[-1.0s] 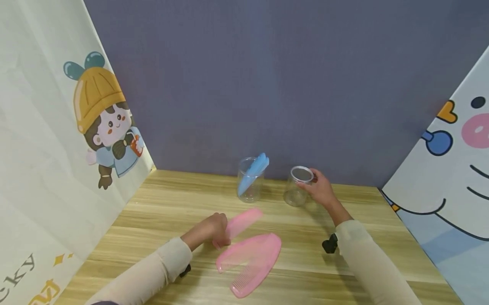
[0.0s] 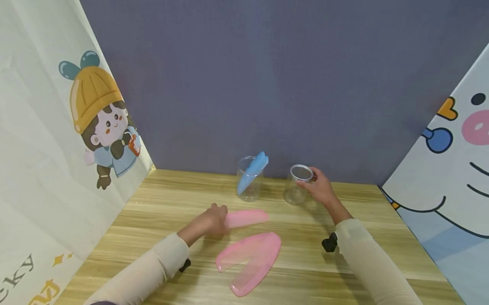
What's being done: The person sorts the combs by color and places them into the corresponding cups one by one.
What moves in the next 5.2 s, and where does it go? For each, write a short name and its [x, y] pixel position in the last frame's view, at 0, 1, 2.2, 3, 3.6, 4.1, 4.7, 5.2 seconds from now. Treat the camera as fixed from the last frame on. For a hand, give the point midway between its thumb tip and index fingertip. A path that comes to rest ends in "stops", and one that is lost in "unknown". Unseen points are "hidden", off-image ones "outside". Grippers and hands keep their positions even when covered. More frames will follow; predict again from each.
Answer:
pink comb: [242, 219] [250, 213] [260, 194] [273, 172] [284, 170] [301, 180] stops
left hand: [227, 226] [232, 215] [246, 191] [258, 171] [270, 165] [277, 158] [273, 174] [263, 192]

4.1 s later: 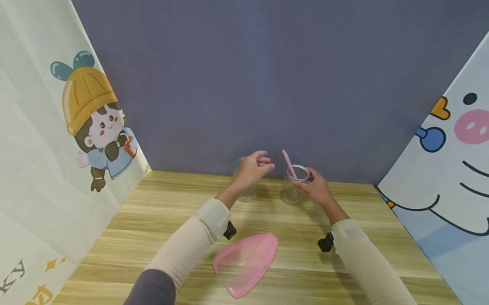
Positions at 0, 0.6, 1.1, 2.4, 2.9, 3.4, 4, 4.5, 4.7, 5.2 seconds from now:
pink comb: [241, 252] [241, 252] [241, 252] [241, 252] [241, 252] [241, 250] [242, 250] [242, 247] [244, 245] [246, 238]
left hand: [273, 158] [270, 174] [260, 193] [236, 237] [231, 248] [228, 255] [229, 257] [226, 259] [222, 256] [223, 245]

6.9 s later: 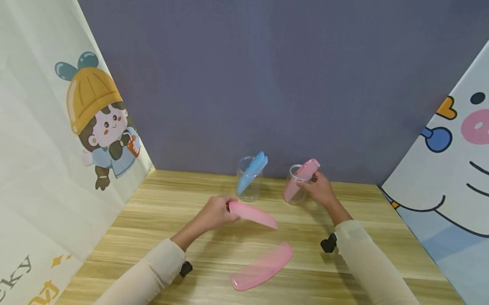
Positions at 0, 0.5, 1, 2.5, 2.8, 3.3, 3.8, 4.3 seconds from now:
pink comb: [253, 214] [259, 207] [263, 196] [285, 162] [290, 161] [298, 158] [298, 175] [298, 175]
left hand: [240, 214] [248, 204] [255, 192] [281, 154] [287, 151] [295, 153] [286, 163] [275, 183]

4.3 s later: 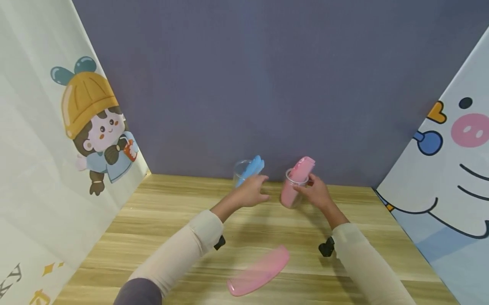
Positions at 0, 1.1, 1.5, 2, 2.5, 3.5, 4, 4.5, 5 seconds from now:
pink comb: [260, 274] [260, 274] [260, 274] [260, 274] [261, 273] [263, 269] [262, 260] [263, 253] [262, 241]
left hand: [272, 188] [250, 234] [245, 252] [240, 272] [240, 284] [240, 286] [238, 266] [241, 254] [247, 240]

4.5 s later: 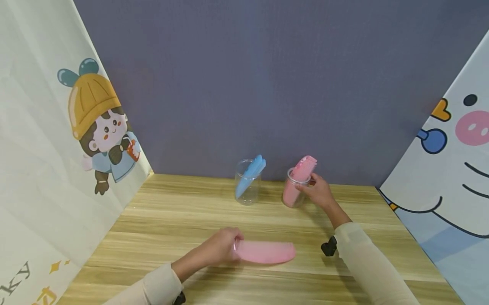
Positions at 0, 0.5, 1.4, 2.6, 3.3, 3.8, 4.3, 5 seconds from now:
pink comb: [264, 252] [264, 241] [264, 211] [280, 172] [290, 166] [311, 168] stops
left hand: [242, 253] [248, 239] [257, 209] [271, 169] [288, 157] [301, 152] [294, 157] [305, 162]

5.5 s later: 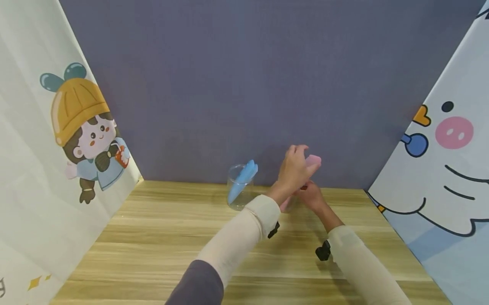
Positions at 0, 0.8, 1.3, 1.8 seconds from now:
pink comb: [307, 168] [305, 170] [298, 171] [290, 184]
left hand: [318, 156] [315, 153] [304, 150] unknown

